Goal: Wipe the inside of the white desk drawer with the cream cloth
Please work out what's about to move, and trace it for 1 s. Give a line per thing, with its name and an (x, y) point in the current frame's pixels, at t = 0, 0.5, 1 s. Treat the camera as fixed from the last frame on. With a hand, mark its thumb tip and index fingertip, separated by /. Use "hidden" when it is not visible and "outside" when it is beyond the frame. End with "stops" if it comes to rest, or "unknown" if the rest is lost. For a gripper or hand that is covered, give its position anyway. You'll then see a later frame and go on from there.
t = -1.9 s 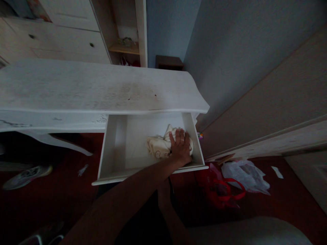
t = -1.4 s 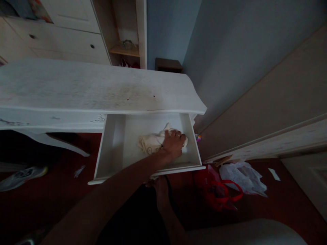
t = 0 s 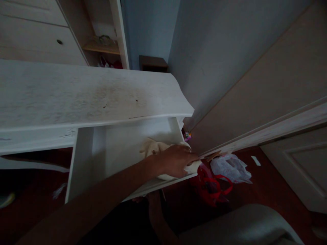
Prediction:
cream cloth: (169, 158) (134, 173) (82, 196)
white desk drawer: (128, 160) (135, 158) (143, 156)

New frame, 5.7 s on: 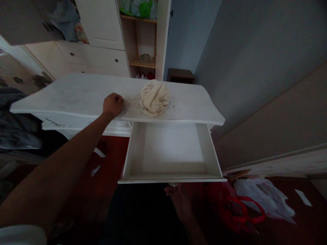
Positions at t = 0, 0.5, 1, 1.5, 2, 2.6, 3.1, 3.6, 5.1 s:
cream cloth: (154, 99) (154, 99) (154, 99) (154, 99) (154, 99) (152, 99) (154, 106) (139, 133) (191, 134)
white desk drawer: (171, 152) (170, 147) (169, 136) (169, 128) stops
right hand: (178, 183)/(172, 187) (179, 172)/(171, 173) (175, 145)/(169, 147) (173, 126)/(168, 130) (171, 127)/(162, 135) (147, 102)/(153, 77) (153, 108)/(153, 97) (145, 140)/(137, 126) (197, 136)/(201, 125)

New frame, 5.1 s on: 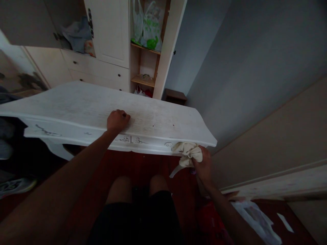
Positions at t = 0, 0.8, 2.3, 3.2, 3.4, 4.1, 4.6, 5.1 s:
cream cloth: (188, 153) (134, 147) (165, 154) (159, 156) (178, 157) (166, 154) (156, 154) (141, 146)
right hand: (194, 155)/(198, 145) (136, 152)/(131, 145) (169, 152)/(171, 144) (164, 162)/(162, 151) (184, 160)/(184, 151) (171, 152)/(176, 146) (155, 155)/(158, 147) (150, 147)/(154, 133)

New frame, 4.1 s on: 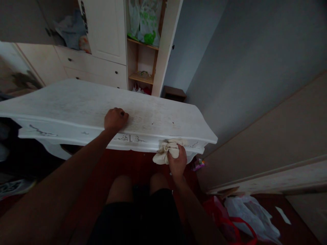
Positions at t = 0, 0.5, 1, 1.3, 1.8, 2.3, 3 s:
cream cloth: (167, 152) (156, 152) (140, 145) (179, 109) (176, 115) stops
left hand: (126, 114)/(125, 115) (126, 114)/(125, 115) (125, 114)/(125, 116) (125, 114)/(125, 116) (124, 114)/(125, 116) (121, 113)/(122, 115) (165, 141)/(170, 145)
right hand: (172, 151)/(176, 144) (154, 154)/(158, 145) (150, 146)/(153, 132) (182, 109)/(188, 96) (181, 117)/(182, 110) (197, 116)/(196, 118) (199, 118)/(198, 120)

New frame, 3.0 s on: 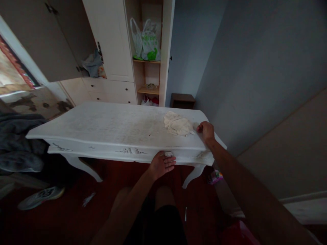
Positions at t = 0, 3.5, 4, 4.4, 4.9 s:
cream cloth: (178, 124) (171, 172) (163, 163) (158, 156) (143, 151)
white desk drawer: (168, 153) (168, 190) stops
left hand: (165, 152)/(170, 156) (175, 231)/(179, 235) (174, 230)/(180, 235) (172, 232)/(180, 237) (171, 232)/(178, 244)
right hand: (201, 124)/(201, 127) (179, 188)/(170, 171) unknown

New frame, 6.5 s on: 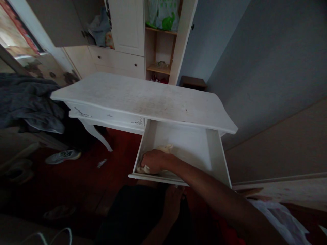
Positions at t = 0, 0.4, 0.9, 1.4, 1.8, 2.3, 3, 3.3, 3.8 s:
cream cloth: (154, 160) (162, 164) (201, 168) (183, 146) (167, 140) (163, 157) (164, 157) (163, 157) (160, 158)
right hand: (149, 169)/(144, 171) (167, 170)/(157, 172) (198, 173)/(194, 177) (181, 152)/(176, 140) (157, 147)/(151, 134) (142, 164)/(145, 165) (144, 163)/(148, 157) (141, 167)/(148, 158) (139, 168)/(146, 161)

